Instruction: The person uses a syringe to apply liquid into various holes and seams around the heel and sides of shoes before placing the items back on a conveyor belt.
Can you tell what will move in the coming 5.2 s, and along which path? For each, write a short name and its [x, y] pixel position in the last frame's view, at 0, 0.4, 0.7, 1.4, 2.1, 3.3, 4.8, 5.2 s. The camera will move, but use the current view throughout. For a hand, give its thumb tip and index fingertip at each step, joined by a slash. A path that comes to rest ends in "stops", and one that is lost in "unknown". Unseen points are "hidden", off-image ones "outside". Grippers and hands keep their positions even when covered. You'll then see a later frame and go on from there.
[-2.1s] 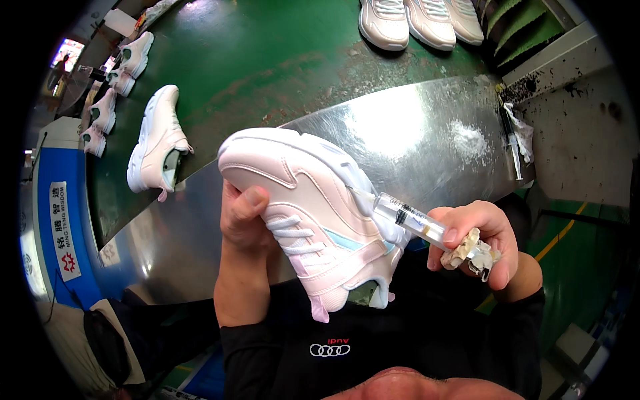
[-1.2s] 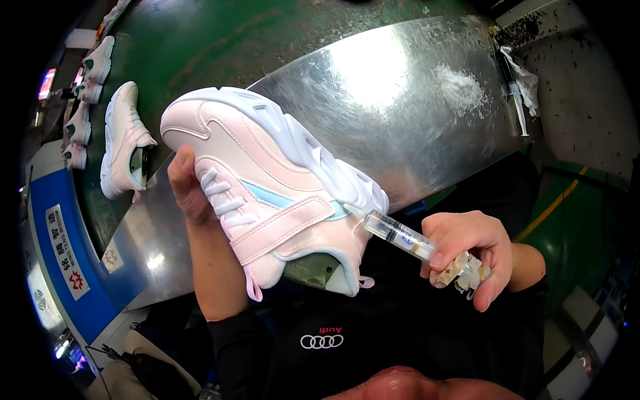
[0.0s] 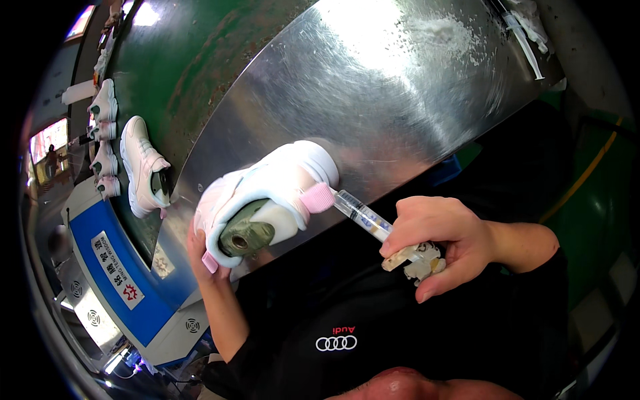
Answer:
clear syringe with wrapped plunger: [378, 226] [363, 229] [368, 229] [359, 249] [413, 296] [462, 288] [464, 161] [461, 133]
pink sneaker with blue stripe: [265, 203] [273, 215] [283, 219] [288, 219] [296, 218] [325, 177] [266, 149] outside
left hand: [194, 228]/[206, 205] [235, 271]/[231, 244] [275, 295]/[276, 252] [319, 299]/[330, 244] [337, 298]/[355, 242] [374, 220]/[398, 174] [286, 245]/[273, 174] [239, 62]/[219, 53]
right hand: [415, 303]/[385, 253] [394, 298]/[369, 259] [395, 297]/[373, 257] [395, 325]/[366, 279] [445, 371]/[415, 330] [445, 336]/[449, 324] [450, 210]/[453, 184] [446, 200]/[454, 164]

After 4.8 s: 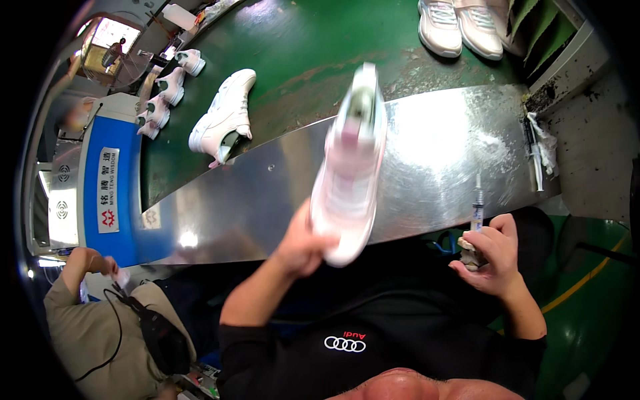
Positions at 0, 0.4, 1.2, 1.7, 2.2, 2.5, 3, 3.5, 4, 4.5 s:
clear syringe with wrapped plunger: [477, 226] [480, 209] [468, 213] [498, 181] [491, 186] [479, 198] [423, 211] [434, 205] [440, 210] [439, 229]
pink sneaker with blue stripe: [350, 170] [408, 29] stops
pink sneaker with blue stripe: [224, 117] [224, 117] [250, 108] [267, 88] [363, 177] [366, 192] [362, 216] [361, 209] [357, 199] [353, 194]
left hand: [339, 241]/[343, 191] [360, 102]/[347, 85] [253, 77]/[244, 52] [278, 66]/[258, 51] [327, 126]/[345, 113] [350, 178]/[356, 132] [355, 233]/[352, 159] [344, 210]/[340, 141] [318, 179]/[329, 131] [306, 159]/[334, 129]
right hand: [457, 261]/[468, 236] [457, 252]/[471, 225] [451, 251]/[463, 223] [480, 218]/[491, 185] [483, 247]/[490, 193] [544, 301]/[494, 211] [544, 288]/[444, 220] [532, 286]/[453, 214] [507, 291]/[453, 226] [484, 298]/[448, 244]

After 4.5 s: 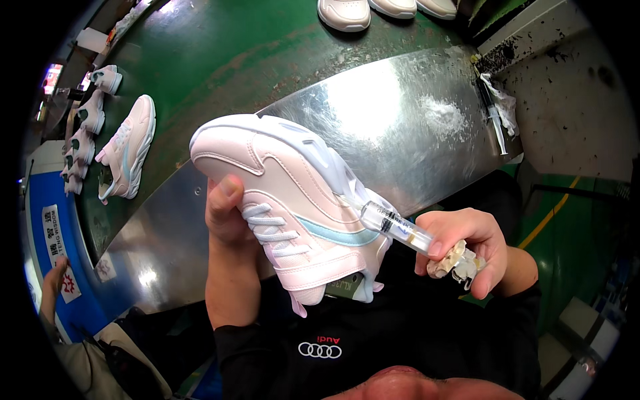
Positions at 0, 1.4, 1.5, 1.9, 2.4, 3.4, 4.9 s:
clear syringe with wrapped plunger: [413, 237] [425, 253] [423, 252] [407, 250] [390, 257] [406, 290] [453, 296]
pink sneaker with blue stripe: [295, 210] [286, 209] [282, 212] [264, 228] [273, 241] [291, 236] [351, 202]
left hand: [226, 183]/[255, 132] [203, 152]/[237, 133] [202, 159]/[237, 142] [189, 226]/[202, 203] [238, 303]/[235, 269] [325, 315]/[333, 271] [398, 239]/[422, 207]
right hand: [480, 307]/[427, 254] [468, 309]/[439, 270] [464, 308]/[437, 269] [432, 307]/[416, 270] [408, 311]/[398, 279] [434, 345]/[415, 310] [433, 338]/[442, 322]

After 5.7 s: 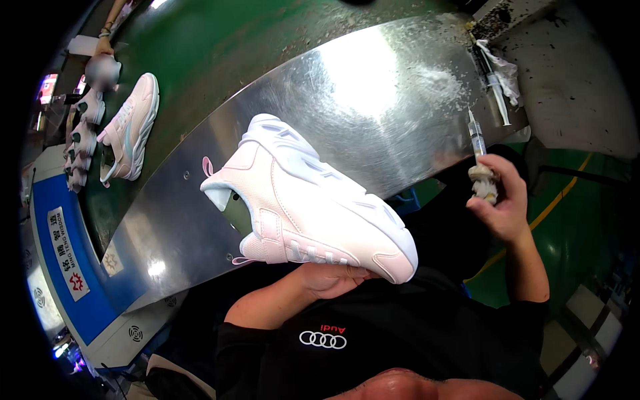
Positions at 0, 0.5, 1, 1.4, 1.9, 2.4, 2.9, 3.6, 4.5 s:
clear syringe with wrapped plunger: [479, 153] [433, 245] [394, 231] [397, 247] [451, 133] [329, 182] [463, 101] [433, 137] [451, 128]
pink sneaker with blue stripe: [308, 205] hidden hidden hidden [265, 201] [262, 211] [290, 176] outside outside
pink sneaker with blue stripe: [130, 130] [130, 130] [130, 130] [130, 130] [130, 130] [130, 130] [130, 130] [130, 130] [236, 154]
right hand: [466, 204]/[480, 160] [513, 348]/[445, 265] [464, 336]/[399, 251] [455, 358]/[399, 270] [475, 202]/[454, 129] [341, 284]/[325, 205] [474, 177]/[462, 103] [416, 182]/[429, 145] [442, 167]/[447, 123]

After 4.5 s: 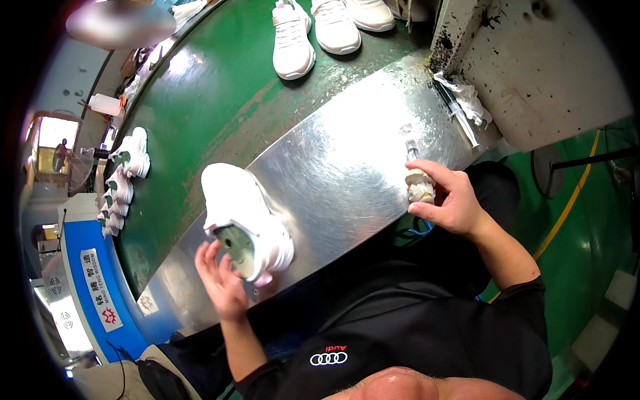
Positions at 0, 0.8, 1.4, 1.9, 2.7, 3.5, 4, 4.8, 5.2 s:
clear syringe with wrapped plunger: [416, 170] [343, 217] [272, 249] [303, 234] [339, 236] [367, 246] [368, 245] [349, 261] [341, 258]
pink sneaker with blue stripe: [245, 220] [241, 244] [219, 275] [223, 261] [252, 229] [267, 227] [269, 231] [279, 264] [283, 255]
left hand: [234, 273]/[208, 242] [236, 229]/[233, 185] [257, 270]/[228, 213] [241, 254]/[221, 199] [207, 227]/[225, 192] [200, 214]/[225, 187] [207, 213]/[232, 199] [248, 323]/[248, 296] [292, 332]/[297, 290]
right hand: [413, 207]/[411, 166] [477, 299]/[356, 220] [364, 304]/[276, 251] [395, 295]/[315, 237] [401, 287]/[349, 248] [421, 291]/[376, 256] [415, 288]/[378, 255] [373, 316]/[354, 278] [364, 316]/[345, 276]

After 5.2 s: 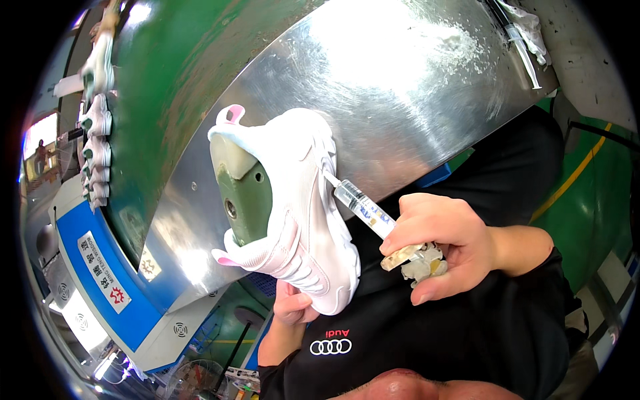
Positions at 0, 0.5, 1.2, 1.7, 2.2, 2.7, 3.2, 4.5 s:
clear syringe with wrapped plunger: [378, 221] [387, 255] [460, 305] [497, 292] [466, 277] [456, 265] [548, 228] [444, 80]
pink sneaker with blue stripe: [290, 210] [293, 209] [306, 207] [335, 187] [332, 174] [324, 168] [328, 178] [260, 134]
left hand: [307, 299]/[308, 240] [322, 299]/[338, 242] [373, 274]/[388, 225] [399, 222]/[411, 182] [388, 211]/[415, 165] [389, 206]/[420, 163] [389, 215]/[414, 166] [274, 230]/[279, 177]
right hand: [409, 304]/[387, 250] [420, 330]/[391, 282] [479, 379]/[464, 342] [484, 368]/[489, 330] [447, 315]/[456, 307] [443, 296]/[448, 291] [465, 309]/[514, 290] [429, 116]/[434, 81]

